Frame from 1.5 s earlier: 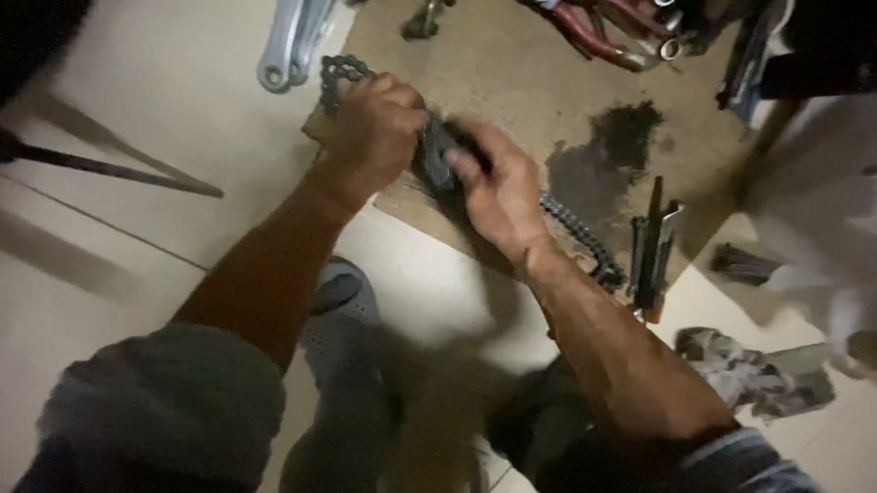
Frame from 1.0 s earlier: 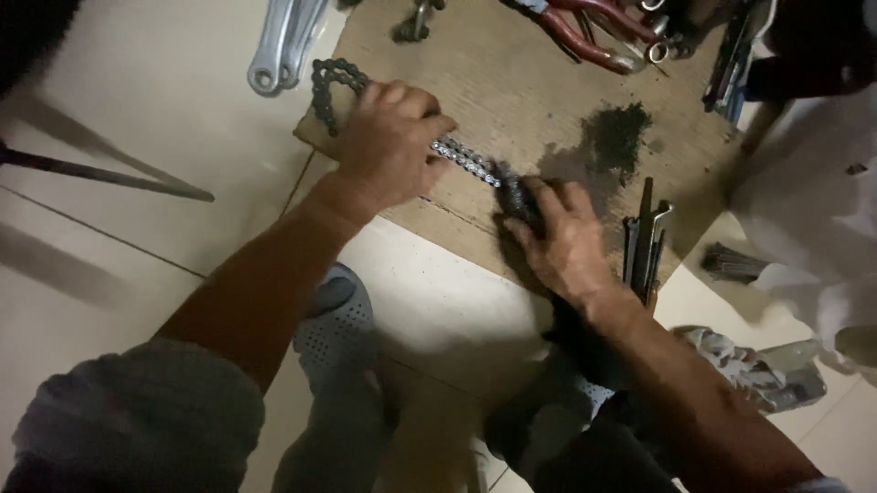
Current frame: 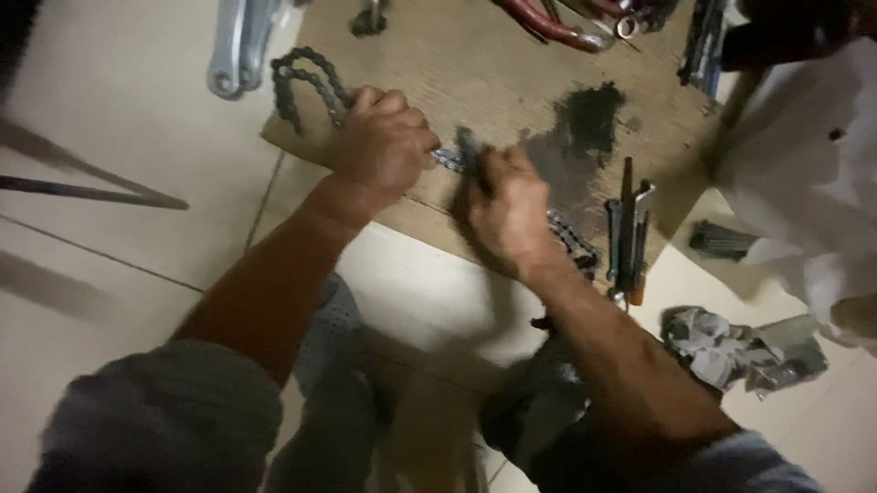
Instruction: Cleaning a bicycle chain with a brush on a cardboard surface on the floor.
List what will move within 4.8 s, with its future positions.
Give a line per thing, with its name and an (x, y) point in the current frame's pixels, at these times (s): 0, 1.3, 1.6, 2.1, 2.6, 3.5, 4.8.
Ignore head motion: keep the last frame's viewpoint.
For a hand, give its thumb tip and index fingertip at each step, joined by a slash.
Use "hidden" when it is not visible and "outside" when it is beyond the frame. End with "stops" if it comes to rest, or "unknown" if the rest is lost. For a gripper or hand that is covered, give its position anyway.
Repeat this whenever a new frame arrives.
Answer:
metal bicycle chain: (441, 157) (440, 157) (440, 157) (445, 165) (422, 142) (441, 152) (425, 158)
dark wire scrubbing brush: (471, 159) (460, 153) (473, 147) (550, 195) (543, 245) (491, 167) (523, 226)
left hand: (440, 158)/(425, 152) (448, 158)/(427, 154) (446, 157)/(429, 153) (435, 161)/(429, 153) (400, 122)/(402, 119) (441, 155)/(445, 141) (420, 163)/(433, 132)
right hand: (480, 186)/(481, 180) (459, 175)/(472, 165) (472, 159)/(485, 155) (553, 222)/(564, 194) (538, 269)/(557, 246) (492, 185)/(507, 191) (520, 234)/(526, 206)

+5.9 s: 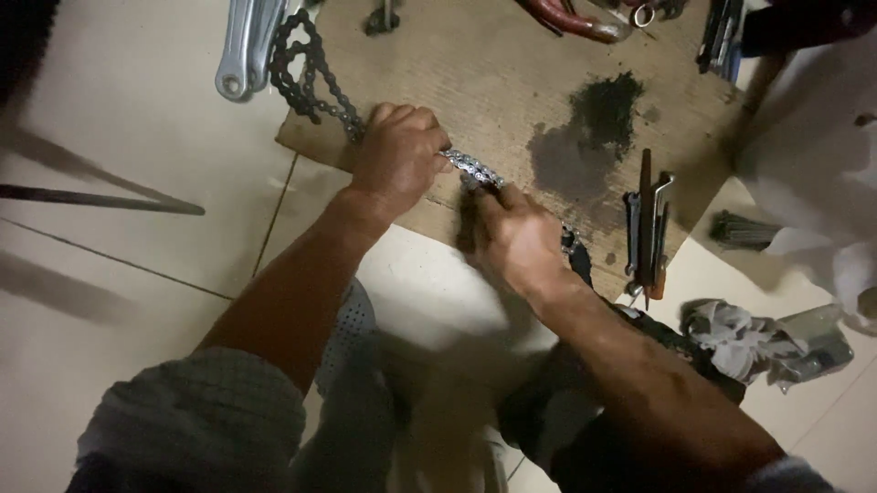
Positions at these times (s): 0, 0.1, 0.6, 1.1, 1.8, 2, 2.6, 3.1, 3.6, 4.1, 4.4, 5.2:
metal bicycle chain: (452, 157) (452, 155) (442, 150) (355, 162) (358, 160) (359, 161) (358, 159) (359, 161) (358, 160) (357, 162) (358, 158) (353, 156)
dark wire scrubbing brush: (478, 192) (483, 188) (520, 250) (496, 171) (499, 178) (518, 169) (493, 161) (489, 159) (501, 163) (481, 159) (576, 262) (522, 180)
left hand: (451, 165)/(442, 150) (452, 150)/(443, 147) (432, 157)/(428, 143) (468, 171)/(469, 155) (467, 165)/(464, 149) (472, 165)/(467, 152) (470, 160)/(467, 150) (464, 148)/(457, 153) (470, 149)/(465, 151) (471, 146)/(461, 151) (473, 176)/(475, 154) (457, 170)/(460, 152)
right hand: (481, 219)/(481, 205) (482, 207)/(487, 190) (520, 267)/(518, 240) (492, 197)/(501, 160) (503, 204)/(514, 199) (529, 183)/(521, 159) (498, 185)/(502, 182) (491, 185)/(498, 183) (497, 186)/(503, 168) (480, 187)/(489, 174) (572, 281)/(571, 267) (519, 202)/(533, 188)

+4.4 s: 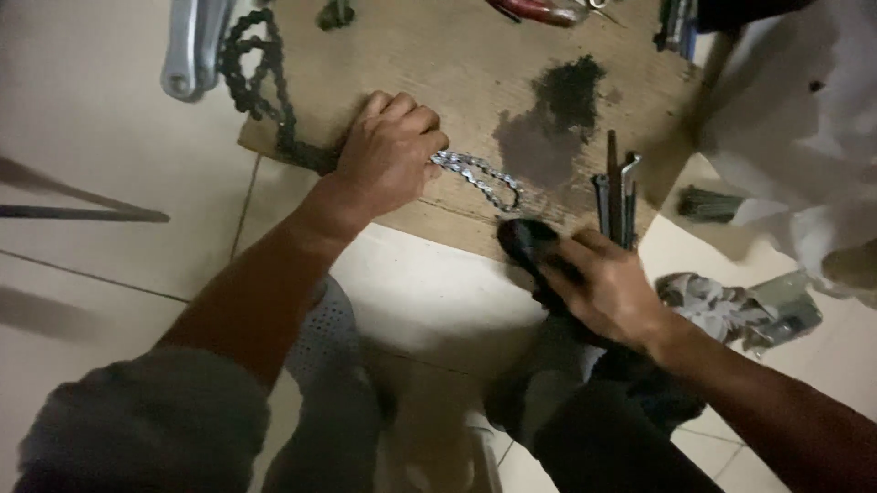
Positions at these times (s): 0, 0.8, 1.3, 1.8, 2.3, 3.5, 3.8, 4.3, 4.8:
metal bicycle chain: (322, 160) (317, 159) (319, 162) (318, 163) (322, 160) (298, 147) (312, 148) stops
dark wire scrubbing brush: (543, 249) (485, 173) (462, 182) (445, 169) (445, 161) (507, 196) (506, 180) (495, 197) (477, 179)
left hand: (438, 171)/(439, 150) (423, 166)/(424, 149) (433, 167)/(420, 157) (424, 163)/(413, 161) (427, 163)/(414, 161) (399, 169)/(396, 147) (422, 176)/(426, 150) (432, 164)/(428, 162) (427, 165)/(426, 157)
right hand: (540, 268)/(539, 254) (484, 194)/(497, 180) (467, 204)/(474, 191) (461, 195)/(462, 178) (455, 189)/(460, 170) (505, 200)/(514, 181) (498, 186)/(518, 194) (499, 211)/(499, 199) (477, 199)/(482, 182)

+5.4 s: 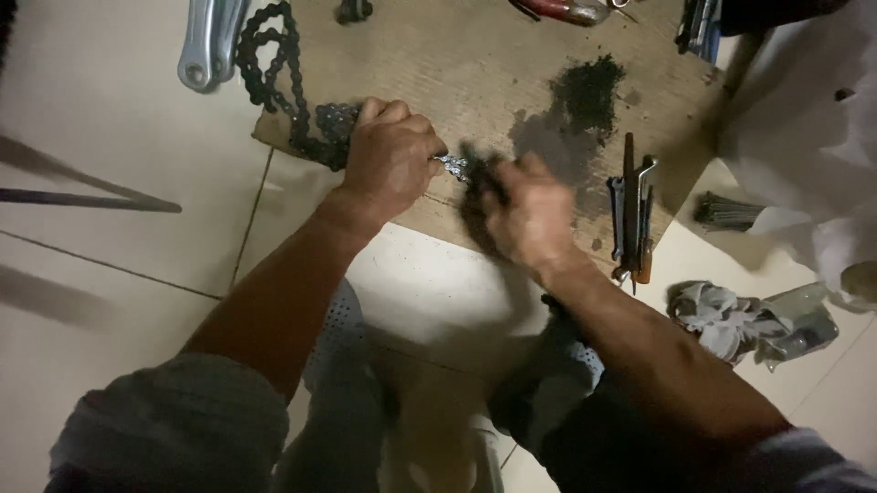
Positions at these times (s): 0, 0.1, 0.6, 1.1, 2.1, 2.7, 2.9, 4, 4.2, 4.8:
metal bicycle chain: (330, 142) (329, 142) (332, 142) (329, 142) (330, 139) (330, 140) (335, 140) (339, 142) (339, 137) (333, 109)
dark wire scrubbing brush: (481, 174) (488, 180) (478, 196) (489, 167) (492, 169) (528, 228) (571, 221) (638, 264) (580, 317) (535, 292)
left hand: (440, 166)/(439, 153) (442, 163)/(438, 153) (445, 166)/(437, 154) (444, 156)/(436, 157) (443, 164)/(437, 153) (443, 165)/(440, 151) (446, 171)/(447, 158) (445, 182)/(442, 169) (444, 181)/(442, 164) (473, 173)/(431, 183)
right hand: (488, 197)/(494, 180) (492, 211)/(494, 192) (480, 216)/(486, 207) (488, 183)/(497, 180) (496, 189)/(504, 186) (541, 255)/(540, 246) (566, 222)/(578, 198) (667, 240)/(637, 218) (585, 316)/(581, 268) (530, 315)/(534, 283)

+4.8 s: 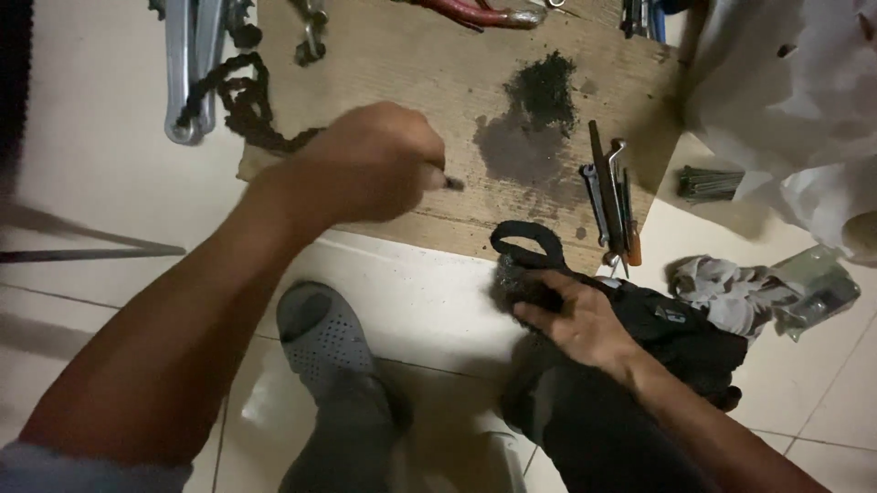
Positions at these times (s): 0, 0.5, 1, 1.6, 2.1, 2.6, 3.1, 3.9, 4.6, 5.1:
metal bicycle chain: (290, 137) (323, 143) (338, 175) (300, 180) stops
dark wire scrubbing brush: (522, 285) (525, 280) (526, 292) (524, 303) (490, 305) (448, 289) (420, 176) (432, 168) (447, 171) (444, 181)
left hand: (432, 177)/(389, 191) (512, 178)/(506, 171) (434, 223)/(440, 195) (407, 164)/(418, 139) (400, 166)/(408, 146) (399, 167)/(397, 150) stops
right hand: (518, 308)/(522, 277) (497, 226)/(503, 207) (503, 216)/(503, 201) (520, 354)/(495, 296) (492, 336)/(481, 294) (453, 313)/(465, 300) (413, 202)/(414, 170) (436, 195)/(434, 181) (448, 184)/(446, 179) (449, 200)/(441, 194)

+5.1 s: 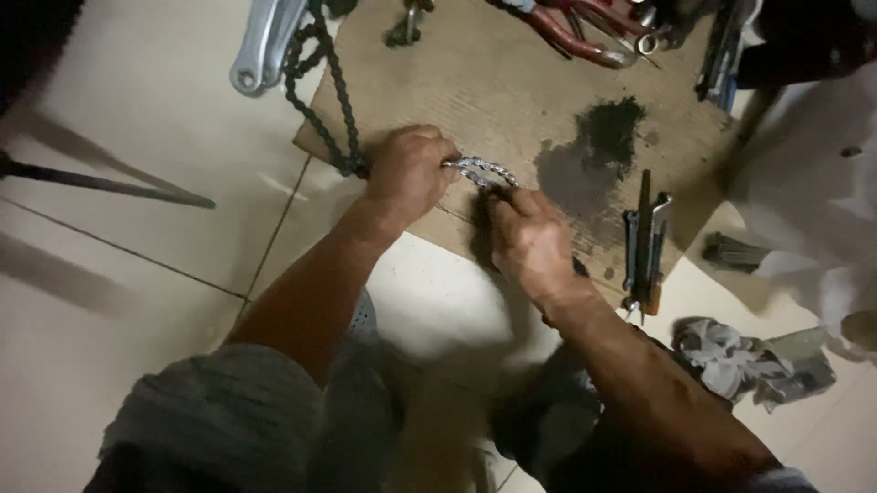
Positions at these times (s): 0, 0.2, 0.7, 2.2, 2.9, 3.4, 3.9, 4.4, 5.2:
dark wire scrubbing brush: (497, 196) (478, 172) (472, 165) (498, 174) (484, 165) (496, 164) (519, 183) (504, 178) (507, 204)
left hand: (454, 174)/(454, 160) (455, 170)/(450, 160) (452, 172)/(452, 160) (454, 171)/(451, 163) (451, 166)/(450, 159) (452, 172)/(453, 161) (471, 185)/(477, 152) (477, 178)/(474, 168) (455, 193)/(448, 176)
right hand: (498, 215)/(492, 208) (476, 191)/(473, 174) (475, 181)/(473, 163) (500, 194)/(492, 190) (484, 178)/(485, 168) (493, 180)/(492, 168) (520, 183)/(523, 178) (499, 180)/(502, 175) (493, 215)/(515, 191)

